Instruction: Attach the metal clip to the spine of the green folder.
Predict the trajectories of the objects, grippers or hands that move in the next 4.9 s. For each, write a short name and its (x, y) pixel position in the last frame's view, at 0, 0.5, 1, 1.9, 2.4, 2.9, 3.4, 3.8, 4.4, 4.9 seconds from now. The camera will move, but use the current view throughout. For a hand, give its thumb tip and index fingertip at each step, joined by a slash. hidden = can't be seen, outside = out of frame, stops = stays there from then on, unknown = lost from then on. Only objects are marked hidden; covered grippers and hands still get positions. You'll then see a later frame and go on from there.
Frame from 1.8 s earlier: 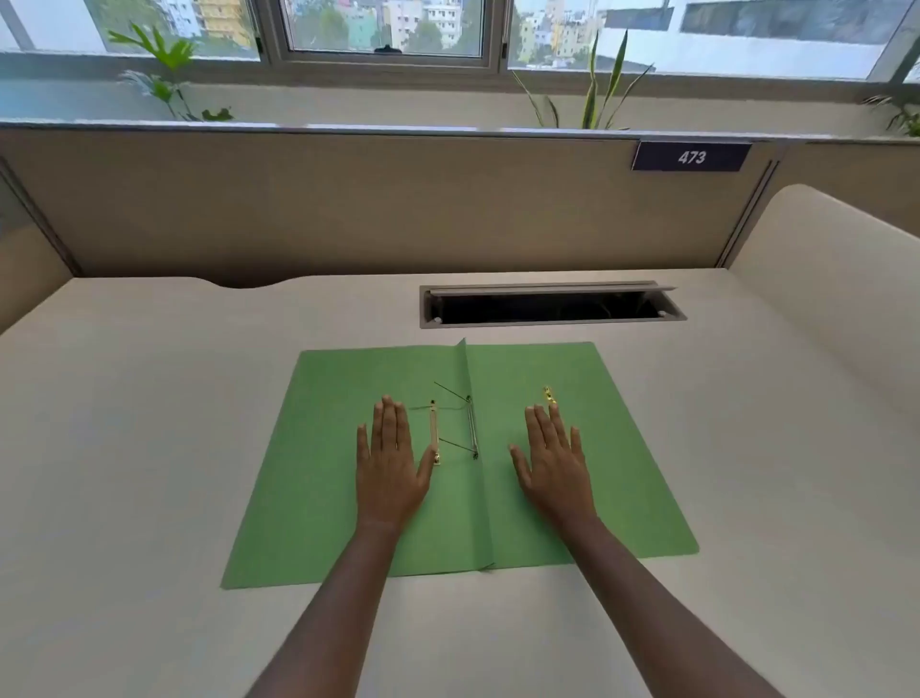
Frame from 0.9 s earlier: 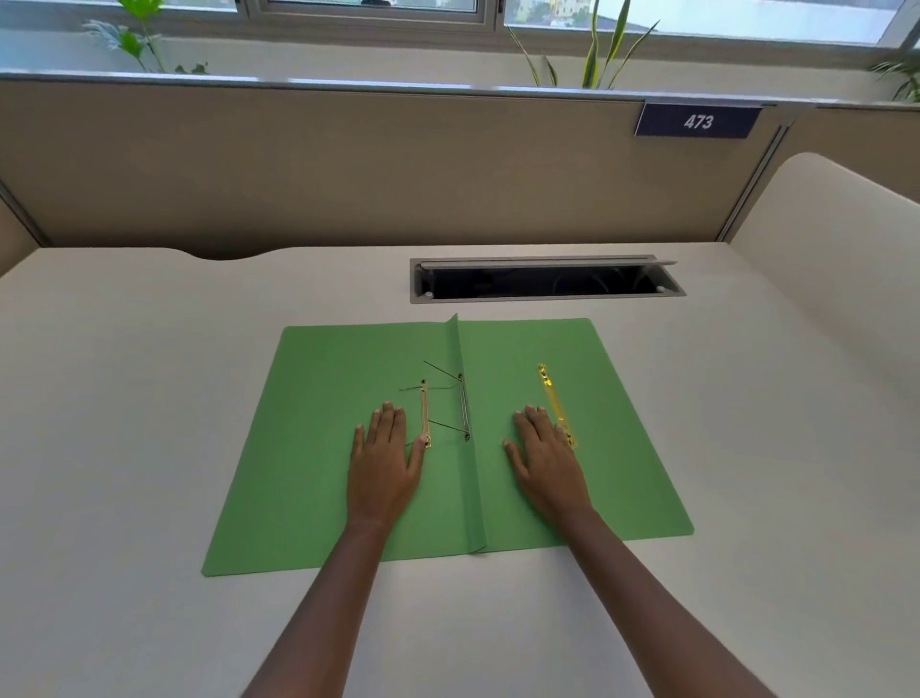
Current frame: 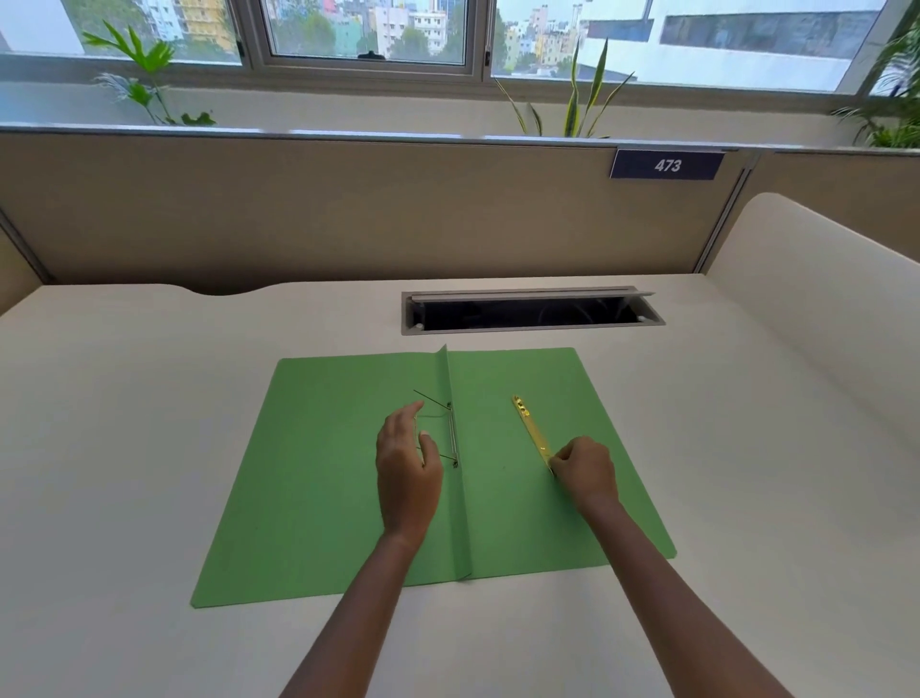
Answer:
gold metal clip bar: (535, 433) (509, 434) (485, 438) (450, 387) (438, 394) (439, 399) stops
left hand: (419, 435)/(415, 404) (498, 441)/(490, 434) (494, 437)/(504, 454) (427, 384)/(444, 390) (434, 386)/(448, 388) (436, 391)/(439, 393) (427, 394)/(438, 387) (424, 420)/(446, 434) (448, 426)/(460, 430) (448, 431)/(456, 431)
right hand: (558, 460)/(560, 466) (530, 463)/(532, 467) (494, 432)/(491, 439) (462, 407)/(460, 412) (448, 408)/(446, 414) (450, 414)/(447, 417) (453, 415)/(451, 420) (454, 412)/(454, 419) stops

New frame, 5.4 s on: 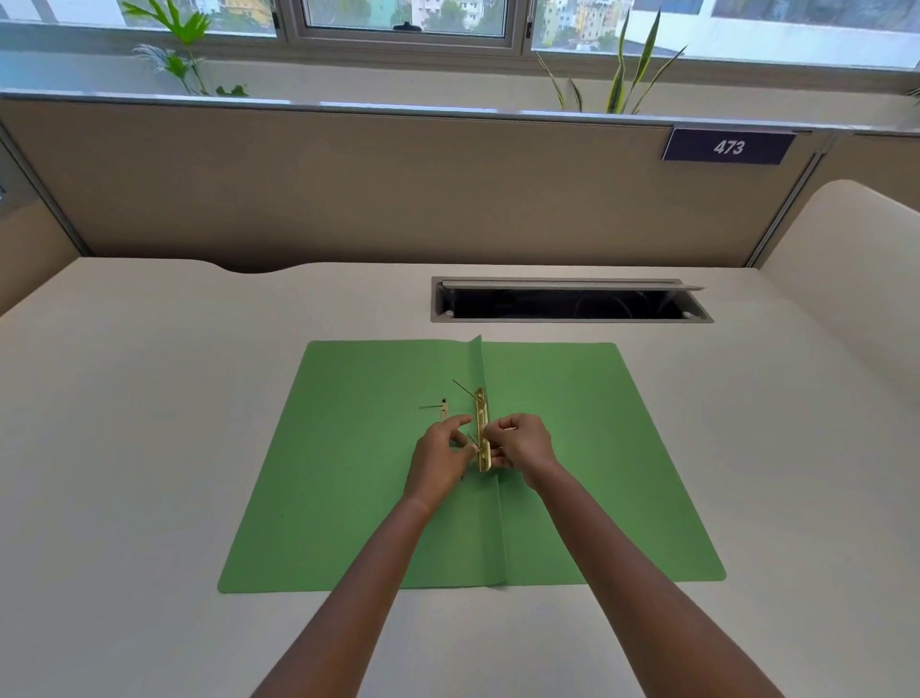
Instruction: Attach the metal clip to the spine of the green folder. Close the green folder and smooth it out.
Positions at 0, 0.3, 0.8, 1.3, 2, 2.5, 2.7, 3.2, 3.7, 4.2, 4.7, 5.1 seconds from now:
left hand: (470, 445)/(470, 413) (483, 449)/(490, 417) (471, 438)/(486, 426) (470, 439)/(482, 432) (478, 440)/(491, 424) (482, 443)/(492, 424) (484, 447)/(491, 423) (480, 444)/(492, 425) (481, 443)/(490, 423) (374, 439)/(353, 426) (290, 448)/(261, 452) (266, 384)/(255, 398)
right hand: (483, 428)/(489, 436) (498, 421)/(503, 425) (493, 399)/(487, 396) (487, 394)/(481, 387) (503, 413)/(495, 410) (488, 452)/(490, 451) (501, 466)/(496, 459) (492, 536)/(491, 512) (494, 493)/(497, 485) (516, 474)/(532, 443) (522, 476)/(534, 446) (511, 469)/(535, 440)

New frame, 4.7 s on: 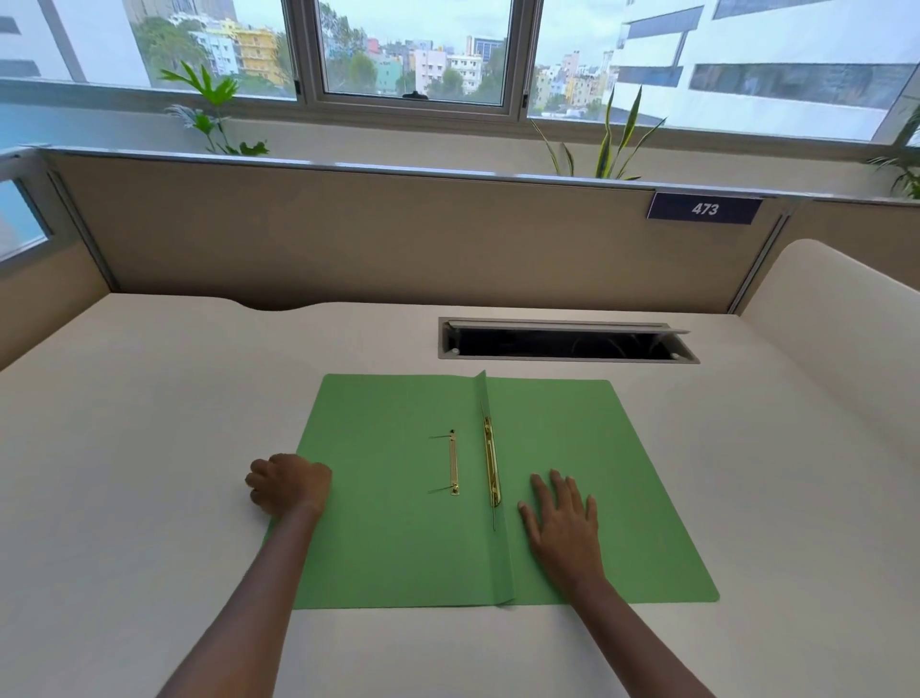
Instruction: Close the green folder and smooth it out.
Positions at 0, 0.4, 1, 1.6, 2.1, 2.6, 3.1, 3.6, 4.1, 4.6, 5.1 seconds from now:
green paper folder: (480, 481) (483, 474) (569, 468) (594, 480) (592, 482) (594, 471) (540, 410) (470, 381) (399, 359) (369, 351) (368, 350)
left hand: (309, 474)/(280, 477) (292, 412)/(279, 425) (548, 381)/(548, 373) (540, 495)/(528, 460) (521, 478)/(499, 460) (515, 468)/(535, 465) (453, 409)/(470, 407) (402, 426)/(400, 416) (333, 396)/(328, 389) (306, 388)/(299, 380) (309, 380)/(295, 376)
right hand: (529, 499)/(538, 475) (518, 494)/(538, 469) (636, 377)/(601, 394) (651, 460)/(667, 441) (590, 503)/(588, 466) (599, 484)/(612, 457) (632, 475)/(620, 477) (547, 430)/(550, 417) (460, 398)/(471, 395) (422, 392)/(437, 389) (417, 386)/(443, 384)

